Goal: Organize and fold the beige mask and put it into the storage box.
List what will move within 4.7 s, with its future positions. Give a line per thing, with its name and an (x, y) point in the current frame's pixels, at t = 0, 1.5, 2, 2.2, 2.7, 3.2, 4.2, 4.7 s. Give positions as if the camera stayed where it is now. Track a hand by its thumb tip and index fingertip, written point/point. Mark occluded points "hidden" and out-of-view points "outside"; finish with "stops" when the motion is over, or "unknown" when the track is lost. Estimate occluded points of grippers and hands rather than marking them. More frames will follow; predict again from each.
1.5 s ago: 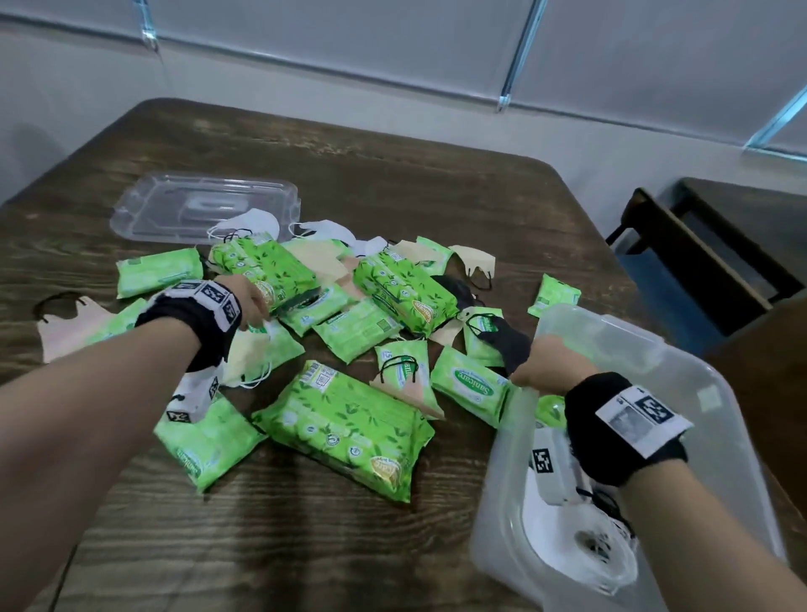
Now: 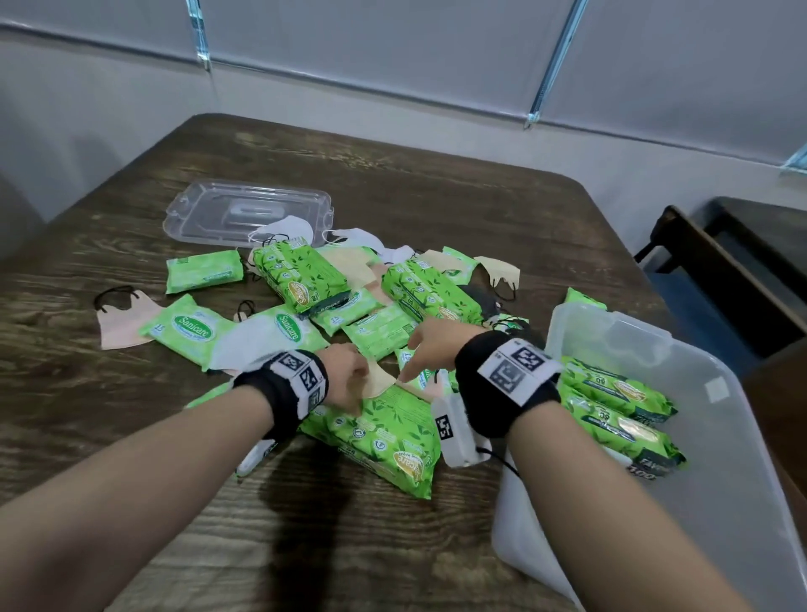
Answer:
beige mask stack with black ear loops: (376, 379) (432, 309) (431, 309) (434, 308) (433, 295) (431, 301) (453, 280) (447, 281)
beige face mask: (348, 264) (348, 264) (364, 276) (377, 259) (389, 287) (394, 281) (405, 270) (411, 275)
left hand: (362, 409)/(362, 374) (360, 297)/(360, 280) (355, 289)/(353, 296) (367, 253)/(371, 258) (413, 238)/(415, 245) (428, 281)/(430, 272) (379, 250)/(413, 246) (404, 264)/(423, 250)
right hand: (400, 378)/(415, 354) (440, 300)/(446, 308) (443, 297)/(444, 308) (447, 297)/(455, 312) (439, 277)/(432, 287) (427, 290)/(430, 295) (460, 276)/(455, 272) (458, 276)/(449, 266)

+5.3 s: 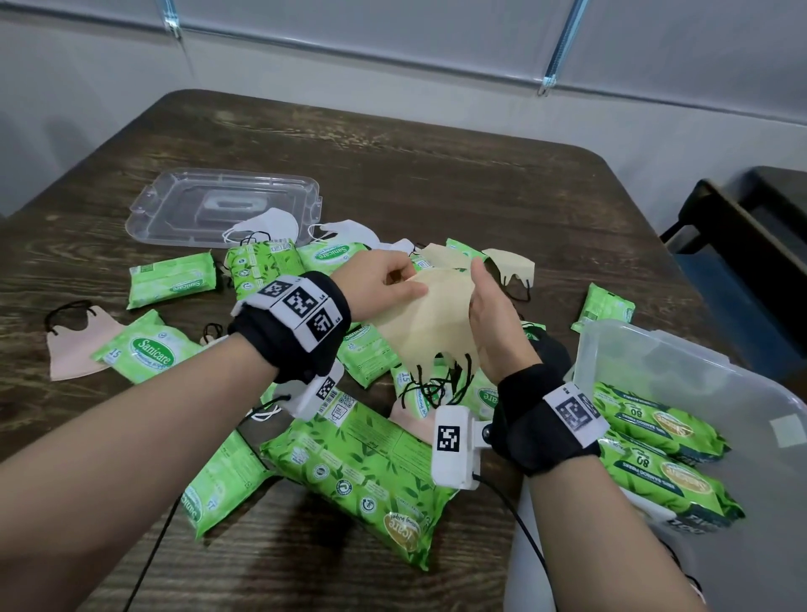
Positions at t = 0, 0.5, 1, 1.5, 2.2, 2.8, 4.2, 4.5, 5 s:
beige mask stack with black ear loops: (431, 318) (431, 338) (455, 317) (448, 321) (435, 321) (429, 299) (389, 265) (392, 254) (381, 254)
beige face mask: (346, 284) (346, 284) (346, 284) (369, 306) hidden hidden hidden hidden hidden
left hand: (424, 285)/(407, 290) (423, 307)/(419, 314) (367, 316)/(358, 291) (371, 301)/(354, 298) (440, 307)/(436, 284) (415, 256)/(411, 263) (399, 257)/(387, 256) (405, 247)/(396, 247) (392, 247)/(384, 248)
right hand: (463, 267)/(434, 280) (440, 337)/(434, 325) (467, 314)/(464, 302) (463, 316)/(465, 321) (452, 313)/(439, 310) (455, 304)/(439, 297) (464, 270)/(464, 283) (445, 261)/(448, 277) (450, 239)/(460, 247)

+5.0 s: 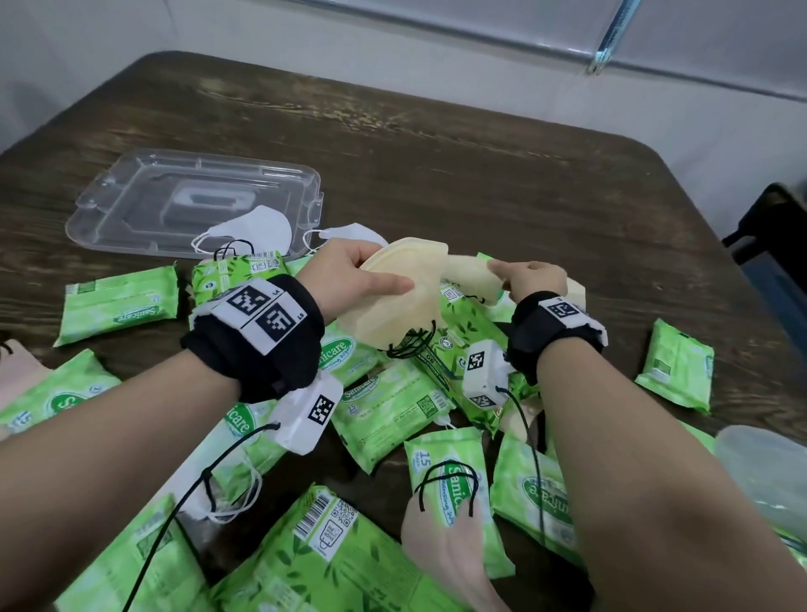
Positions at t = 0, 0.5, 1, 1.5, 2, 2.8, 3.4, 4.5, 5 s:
beige mask stack with black ear loops: (398, 293) (420, 306) (394, 314) (388, 294) (378, 297) (347, 414) (362, 551) (438, 581) (490, 510)
beige face mask: (472, 276) (486, 299) (473, 293) (462, 288) (453, 284) (470, 415) (385, 591) hidden hidden
left hand: (416, 284)/(403, 283) (435, 267)/(421, 267) (403, 276)/(396, 257) (403, 260)/(398, 254) (394, 267)/(388, 263) (381, 346)/(367, 302) (416, 533)/(417, 470) (463, 500)/(385, 566) outside/(450, 405)
right hand: (488, 262)/(501, 275) (476, 281)/(471, 292) (440, 284)/(434, 303) (472, 293)/(486, 315) (478, 296)/(483, 302) (488, 413)/(526, 400) (457, 577)/(435, 588) (503, 495)/(451, 487) (545, 477)/(506, 447)

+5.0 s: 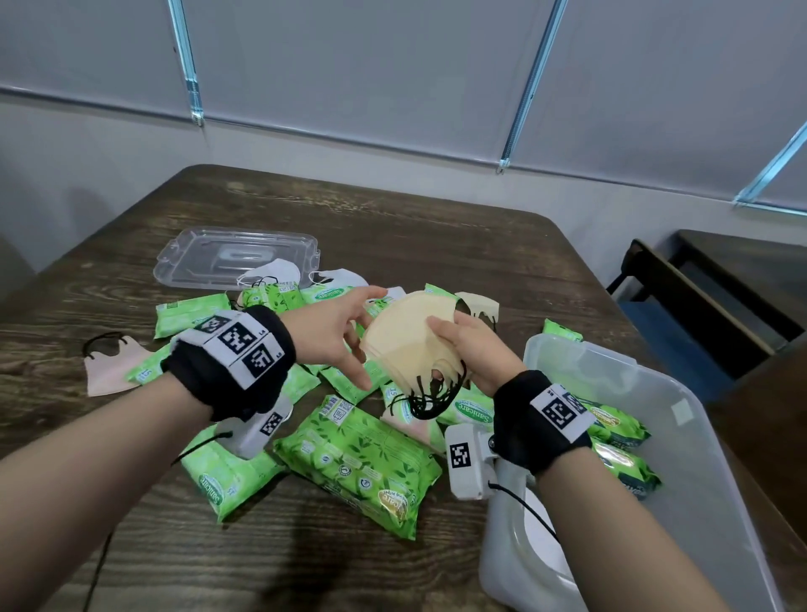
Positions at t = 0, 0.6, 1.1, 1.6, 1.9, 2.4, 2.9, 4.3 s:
beige mask stack with black ear loops: (411, 341) (388, 333) (377, 296) (381, 308) (360, 300) (366, 318) (355, 304) (389, 330)
beige face mask: hidden hidden hidden hidden hidden (461, 360) (419, 314) hidden
left hand: (373, 395)/(391, 295) (406, 322)/(394, 305) (357, 279)/(354, 273) (369, 283)/(371, 275) (364, 286)/(361, 286) (372, 307)/(372, 303) (364, 292)/(361, 288) (394, 317)/(393, 308)
right hand: (428, 318)/(416, 318) (390, 350)/(389, 332) (451, 314)/(454, 325) (431, 305)/(433, 323) (454, 349)/(453, 356) (454, 365)/(461, 369) (430, 314)/(437, 314) (434, 293)/(436, 299)

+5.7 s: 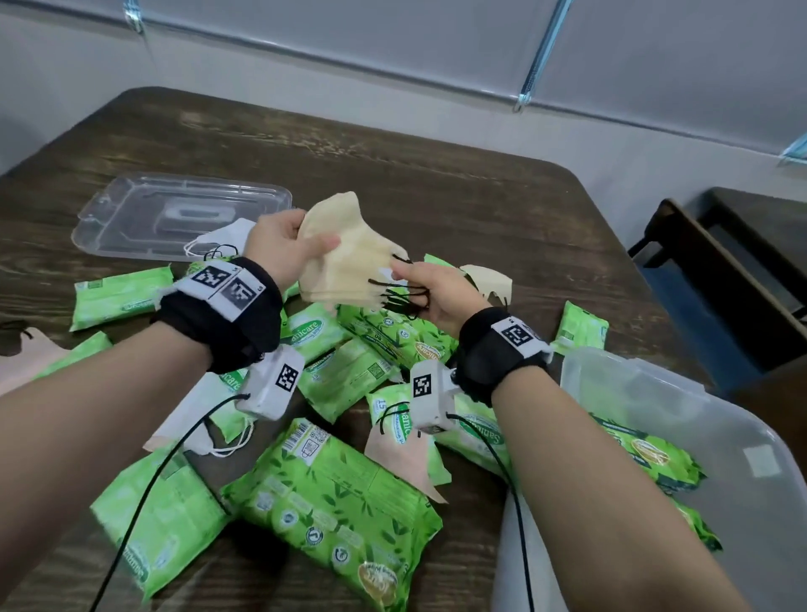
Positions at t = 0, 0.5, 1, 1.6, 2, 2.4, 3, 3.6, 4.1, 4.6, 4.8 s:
beige mask stack with black ear loops: (349, 256) (353, 257) (373, 267) (359, 265) (342, 348) (352, 422) (366, 475) (481, 452) (599, 466) (591, 435) (578, 435)
beige face mask: (490, 283) (490, 283) (489, 281) (460, 252) (445, 336) (382, 440) hidden hidden hidden hidden hidden
left hand: (343, 239)/(333, 231) (359, 239)/(353, 237) (384, 257)/(375, 255) (361, 249)/(359, 243) (350, 318)/(357, 312) (369, 373)/(358, 394) (360, 388)/(348, 399) (526, 468)/(493, 367) (599, 598)/(568, 401) (597, 429)/(599, 407) (586, 445)/(585, 427)
right hand: (390, 266)/(395, 278) (470, 280)/(472, 280) (468, 300)/(476, 287) (487, 241)/(479, 257) (415, 284)/(417, 309) (393, 364)/(415, 390) (400, 412)/(437, 450) (505, 386)/(482, 373) (599, 477)/(584, 382) (613, 446)/(612, 450) (599, 463)/(610, 478)

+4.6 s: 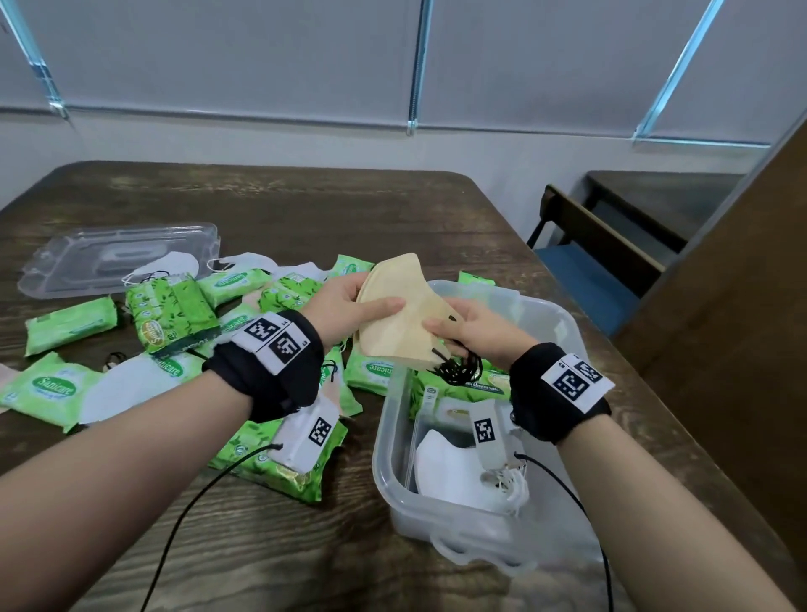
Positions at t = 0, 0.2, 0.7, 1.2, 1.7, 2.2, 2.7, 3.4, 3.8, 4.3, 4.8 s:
beige mask stack with black ear loops: (403, 315) (403, 322) (405, 306) (388, 309) (382, 308) (411, 305) (420, 286) hidden hidden hidden (418, 316)
white mask stack: (454, 473) (454, 473) (454, 473) (450, 483) (455, 479) (438, 369) (437, 348) (439, 328) (442, 327) (448, 328) (436, 371)
left hand: (401, 307)/(402, 295) (405, 325)/(402, 313) (409, 305)/(402, 298) (392, 309)/(386, 297) (388, 310)/(381, 297) (433, 318)/(427, 303) (432, 298)/(432, 304) (438, 349)/(428, 280) (423, 369)/(424, 300) (413, 366)/(419, 292) (443, 358)/(437, 325)
right hand: (424, 323)/(421, 324) (427, 342)/(431, 348) (438, 475)/(465, 455) (457, 479)/(444, 445) (462, 474)/(456, 442) (446, 364)/(437, 339) (438, 324)/(443, 269) (439, 301)/(430, 299) (436, 324)/(428, 297) (444, 336)/(435, 299) (452, 384)/(449, 349)

